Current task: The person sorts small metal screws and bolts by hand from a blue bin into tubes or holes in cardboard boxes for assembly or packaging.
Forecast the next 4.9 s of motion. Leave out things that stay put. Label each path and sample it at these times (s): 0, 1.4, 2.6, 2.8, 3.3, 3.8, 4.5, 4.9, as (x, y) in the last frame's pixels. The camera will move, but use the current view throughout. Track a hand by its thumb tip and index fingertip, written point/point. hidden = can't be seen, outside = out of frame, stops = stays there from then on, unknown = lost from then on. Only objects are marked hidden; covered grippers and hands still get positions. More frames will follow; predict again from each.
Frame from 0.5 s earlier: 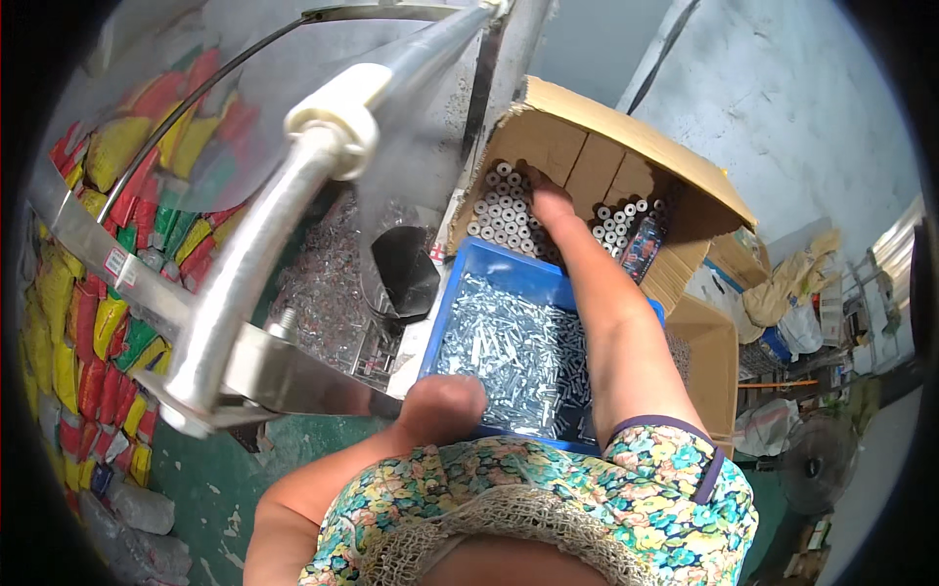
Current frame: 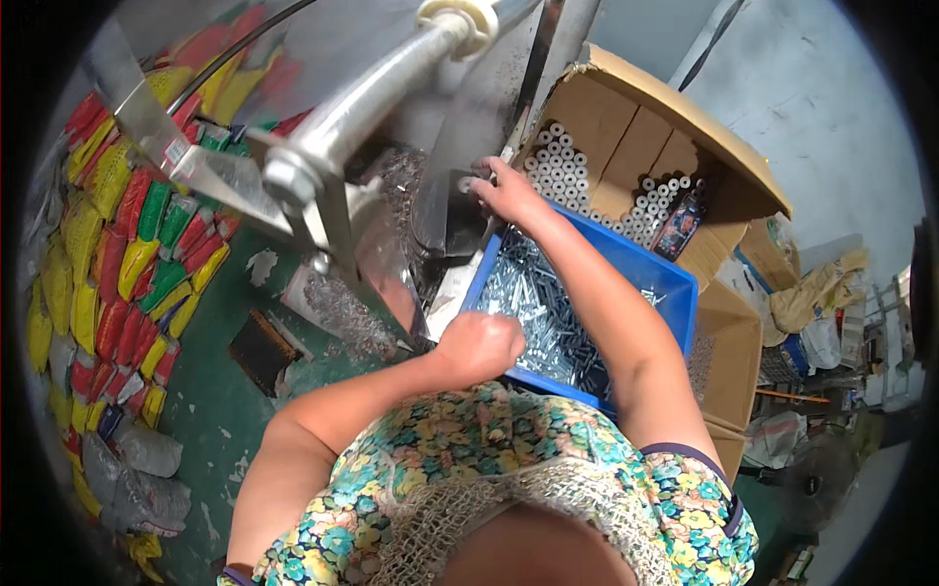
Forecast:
left hand: (516, 339)/(503, 343) (507, 318)/(492, 321) (535, 350)/(531, 352) (514, 338)/(506, 342) (486, 307)/(472, 305) (491, 309)/(473, 313) (481, 320)/(467, 326) (481, 323)/(468, 328)
right hand: (477, 185)/(480, 169) (613, 272)/(607, 271) (567, 226)/(568, 210) (480, 196)/(493, 181) (721, 414)/(714, 409) (637, 488)/(636, 491) (668, 385)/(672, 386) (682, 406)/(678, 410)

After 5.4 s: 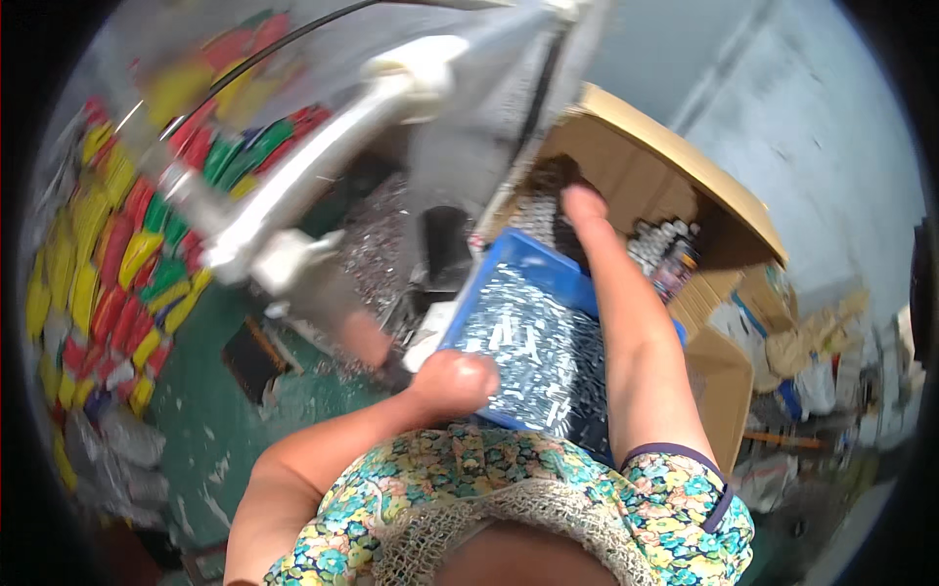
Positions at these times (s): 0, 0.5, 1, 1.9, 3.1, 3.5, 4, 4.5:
pinch of silver screws: hidden hidden hidden hidden (570, 335) (555, 337) (547, 321) hidden
left hand: (490, 377)/(478, 381) (532, 362)/(523, 357) (528, 352)/(521, 346) (494, 359)/(486, 354) (489, 373)/(473, 376) (484, 380)/(473, 385) (484, 389)/(471, 390) (488, 388)/(477, 391)
right hand: (563, 190)/(568, 194) (399, 239)/(401, 228) (533, 183)/(537, 174) (599, 376)/(596, 341) (566, 326)/(562, 330) (544, 342)/(549, 340) (534, 322)/(548, 325) (493, 288)/(502, 306)

